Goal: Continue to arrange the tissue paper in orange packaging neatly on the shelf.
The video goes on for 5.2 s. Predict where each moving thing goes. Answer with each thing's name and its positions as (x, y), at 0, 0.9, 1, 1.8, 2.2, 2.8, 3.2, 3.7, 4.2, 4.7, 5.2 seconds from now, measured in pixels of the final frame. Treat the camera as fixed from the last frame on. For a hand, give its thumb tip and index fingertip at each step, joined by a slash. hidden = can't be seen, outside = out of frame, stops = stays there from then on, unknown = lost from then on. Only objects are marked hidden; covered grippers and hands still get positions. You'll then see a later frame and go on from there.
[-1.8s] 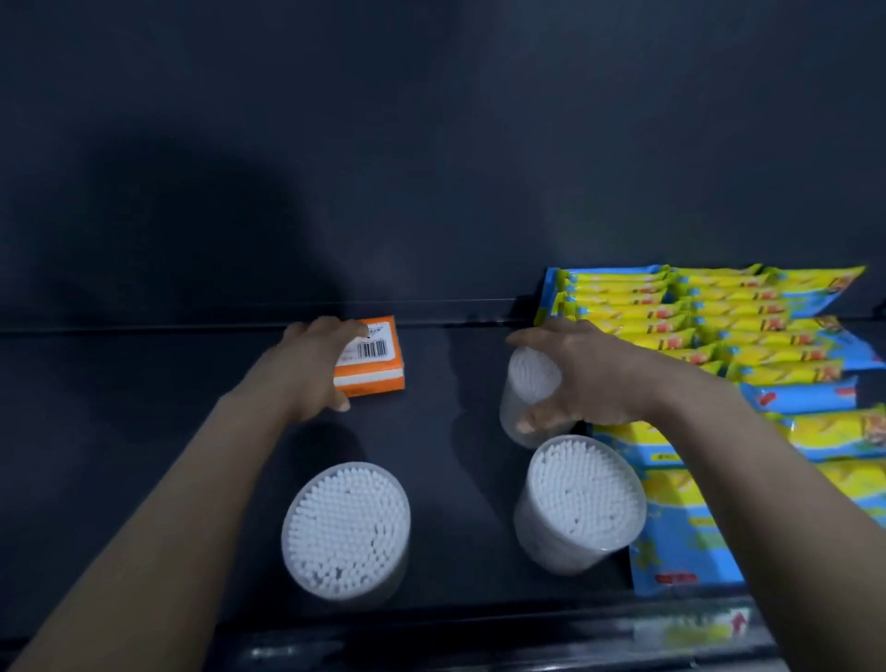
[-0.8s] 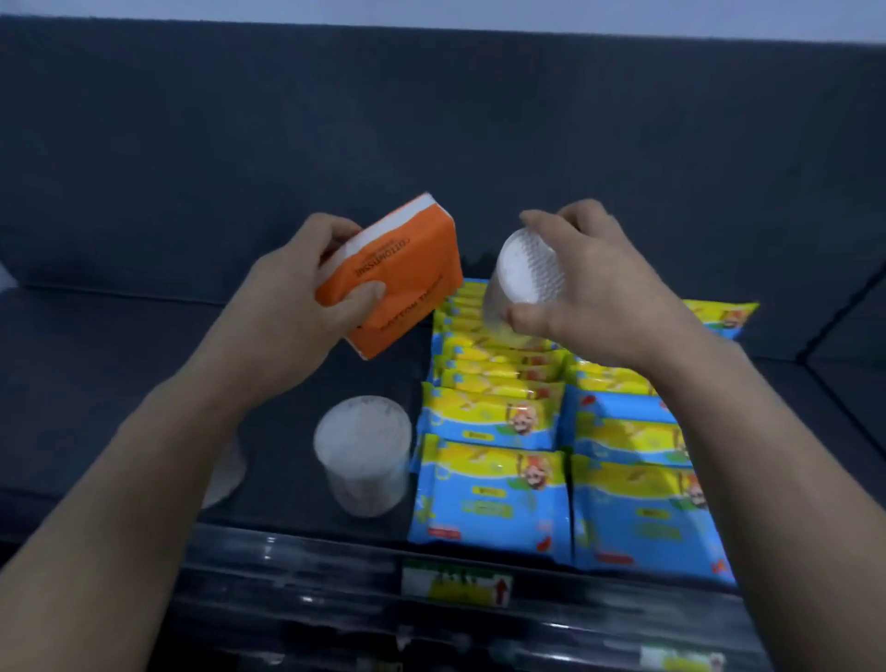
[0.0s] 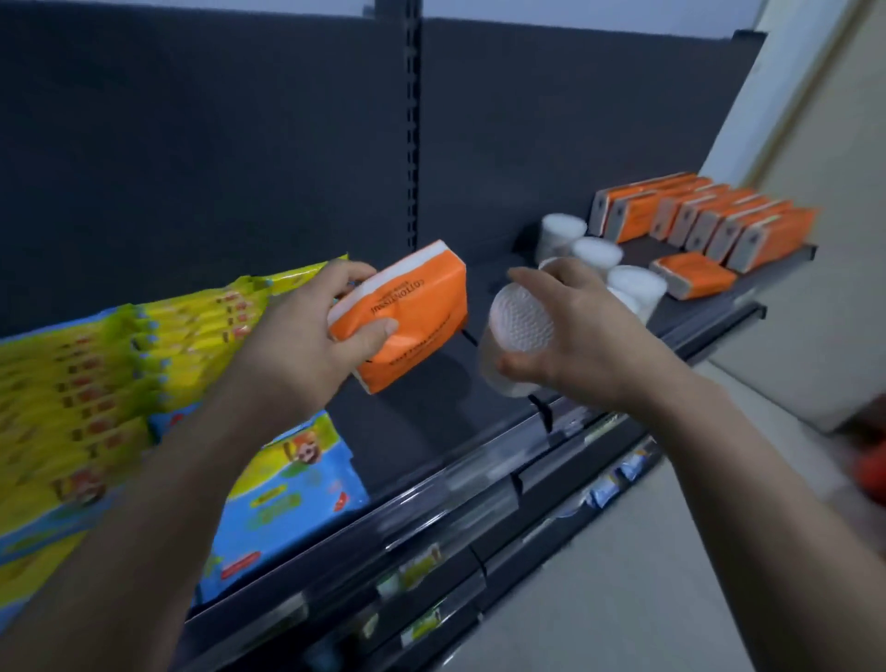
orange tissue pack: (401, 314) (530, 239) (517, 239) (618, 193) (669, 185) (724, 192) (761, 202) (761, 193) (711, 200) (678, 217) (665, 197)
orange tissue pack: (694, 274) (694, 274) (694, 274) (694, 274) (694, 274) (694, 274) (694, 274) (702, 268) (734, 190) (734, 157) (706, 198)
round cotton swab container: (518, 337) (583, 249) (567, 255) (634, 201) (672, 233) (656, 275) (683, 270) stops
left hand: (399, 321)/(388, 282) (522, 245)/(506, 217) (510, 245)/(493, 218) (603, 202)/(595, 178) (657, 197)/(651, 173) (712, 202)/(696, 179) (744, 216)/(732, 193) (749, 195)/(730, 178) (701, 200)/(686, 188) (661, 221)/(651, 206) (646, 201)/(644, 188)
right hand: (493, 354)/(503, 253) (579, 266)/(560, 191) (564, 272)/(541, 199) (636, 212)/(609, 154) (675, 240)/(653, 187) (670, 284)/(631, 246) (689, 251)/(656, 224) (705, 267)/(681, 250) (738, 189)/(732, 172) (729, 158)/(720, 139) (705, 199)/(687, 179)

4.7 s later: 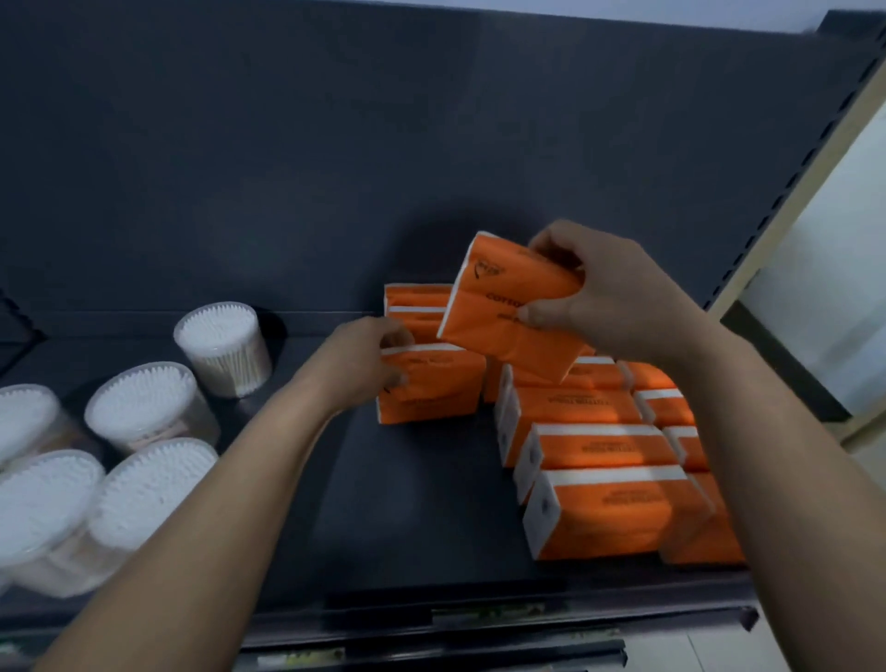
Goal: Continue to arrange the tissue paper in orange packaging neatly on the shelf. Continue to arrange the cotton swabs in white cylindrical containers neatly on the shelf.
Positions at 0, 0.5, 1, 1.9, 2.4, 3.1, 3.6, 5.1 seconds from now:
orange tissue pack: (431, 382) (412, 336) (412, 336) (412, 336) hidden hidden hidden hidden
orange tissue pack: (512, 305) (438, 372) (424, 404) stops
left hand: (404, 377)/(413, 342) (342, 333)/(356, 309) (332, 349)/(345, 336) (177, 375)/(193, 343) outside outside outside outside
right hand: (515, 304)/(516, 254) (439, 373)/(426, 317) (430, 389)/(431, 348) (335, 356)/(347, 292) outside outside outside outside

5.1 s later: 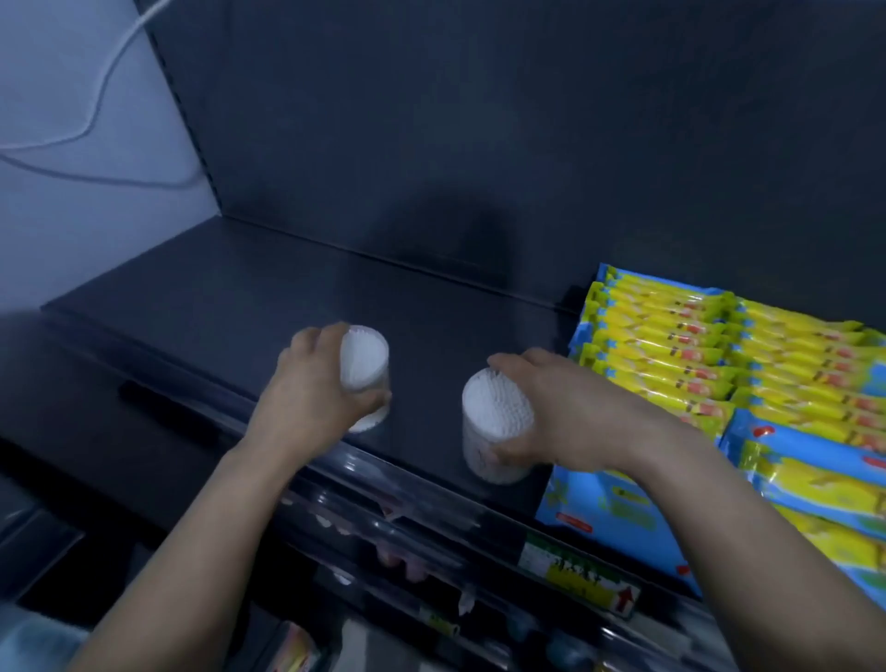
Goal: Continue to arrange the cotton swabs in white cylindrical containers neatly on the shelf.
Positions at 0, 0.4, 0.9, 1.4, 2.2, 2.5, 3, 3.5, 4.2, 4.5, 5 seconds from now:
round cotton swab container: (363, 376) (370, 332) (800, 456) outside outside outside outside outside outside outside hidden
round cotton swab container: (497, 423) (494, 374) outside hidden hidden hidden hidden outside outside outside hidden
left hand: (391, 386)/(351, 316) (399, 360)/(370, 262) (857, 560)/(846, 369) unknown
right hand: (480, 452)/(478, 346) (455, 404)/(505, 282) outside unknown

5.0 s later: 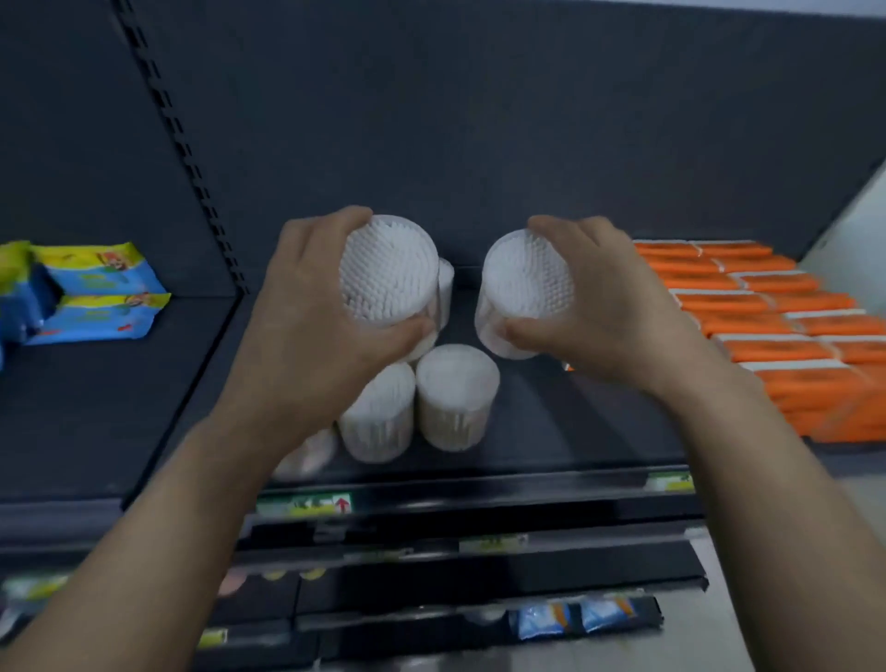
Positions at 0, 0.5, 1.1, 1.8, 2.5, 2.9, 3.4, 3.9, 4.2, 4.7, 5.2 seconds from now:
round cotton swab container: (457, 395) (457, 395) (457, 395) (457, 395) (449, 389) (447, 363) (471, 344) stops
round cotton swab container: (389, 283) (403, 493) (371, 452) (402, 438) (344, 453) (313, 415) (294, 408) (271, 392) stops
round cotton swab container: (523, 291) (543, 475) (491, 456) (529, 402) stops
round cotton swab container: (305, 454) (305, 454) (305, 454) (305, 454) (305, 454) (305, 454) (305, 454) (228, 394) (237, 363) (268, 325) (259, 328)
round cotton swab container: (378, 410) (378, 410) (378, 410) (378, 410) (378, 410) (378, 410) (366, 378) (371, 374) (374, 368) (387, 373) (387, 373)
round cotton swab container: (304, 343) (304, 343) (304, 343) (304, 343) (304, 343) (304, 343) (304, 343) (304, 343) (304, 343) (304, 343) (341, 308)
round cotton swab container: (397, 322) (397, 322) (397, 322) (397, 322) (397, 322) (397, 322) (397, 322) (397, 322) (397, 322) (397, 322) (404, 305)
left hand: (435, 323)/(380, 205) (451, 518)/(379, 406) (403, 479)/(354, 374) (439, 470)/(393, 365) (394, 475)/(317, 385) (354, 441)/(290, 345) (310, 420)/(273, 335) (251, 363)/(236, 323) (266, 336)/(248, 312) (302, 325)/(291, 293) (348, 306)/(335, 271)
right hand: (501, 320)/(524, 207) (522, 510)/(513, 382) (466, 479)/(498, 367) (504, 411)/(537, 360) (442, 402)/(450, 328) (417, 366)/(436, 295) (352, 397)/(354, 309) (351, 390)/(359, 313) (345, 384)/(361, 314) (356, 321)/(384, 293) (387, 313)/(404, 265)

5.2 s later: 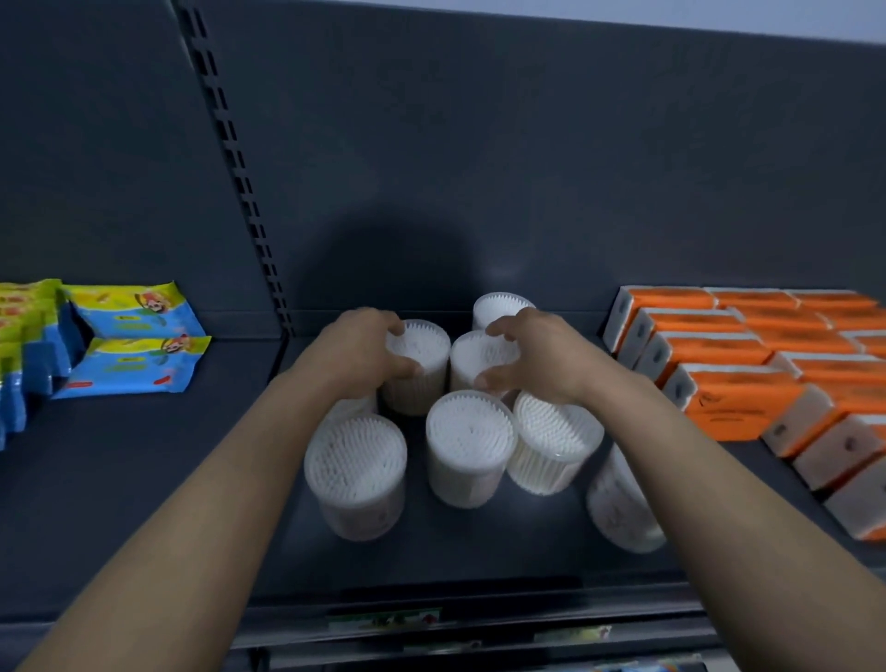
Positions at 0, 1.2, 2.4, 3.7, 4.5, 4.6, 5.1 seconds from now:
round cotton swab container: (554, 442) (554, 442) (501, 370) (507, 361) stops
round cotton swab container: (357, 474) (357, 474) (357, 474) (357, 474) (357, 474) (347, 487) (336, 484)
round cotton swab container: (626, 502) (626, 502) (626, 502) (537, 452) (525, 436) stops
round cotton swab container: (349, 406) (349, 406) (349, 406) (349, 406) (349, 406) (330, 398) (336, 397)
round cotton swab container: (469, 446) (469, 446) (465, 431) (458, 453) (446, 439) (444, 437) (436, 427)
round cotton swab container: (414, 364) (427, 309) stops
round cotton swab container: (482, 362) (482, 357) (414, 356) stops
left hand: (424, 365)/(404, 320) (503, 372)/(459, 333) (489, 445)/(477, 368) (484, 465)/(450, 400) (309, 437)/(301, 380) (300, 439)/(299, 374) (345, 425)/(338, 354)
right hand: (472, 376)/(484, 317) (498, 326)/(521, 308) (490, 373)/(517, 338) (525, 462)/(560, 391) (369, 482)/(384, 401) (337, 493)/(359, 399) (315, 507)/(356, 401)

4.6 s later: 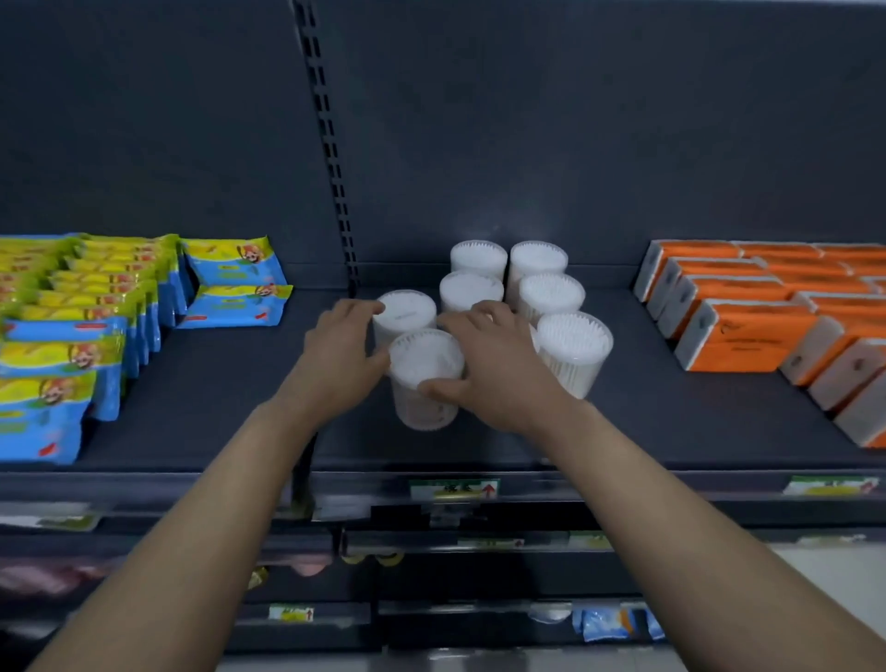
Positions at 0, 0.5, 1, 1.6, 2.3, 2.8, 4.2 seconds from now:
round cotton swab container: (425, 377) (412, 376) (428, 369) (622, 401) (592, 410) (588, 412) (404, 377)
round cotton swab container: (404, 319) (409, 324) (384, 364) (513, 409) (499, 401) (503, 404) (352, 365)
left hand: (385, 345)/(382, 297) (418, 338)/(408, 287) (401, 370)/(365, 312) (549, 430)/(499, 349) (527, 415)/(487, 331) (525, 417)/(494, 334) (365, 370)/(339, 309)
right hand: (418, 379)/(432, 313) (400, 392)/(428, 316) (412, 394)/(438, 304) (595, 416)/(644, 325) (569, 425)/(601, 334) (565, 425)/(598, 334) (391, 385)/(421, 304)

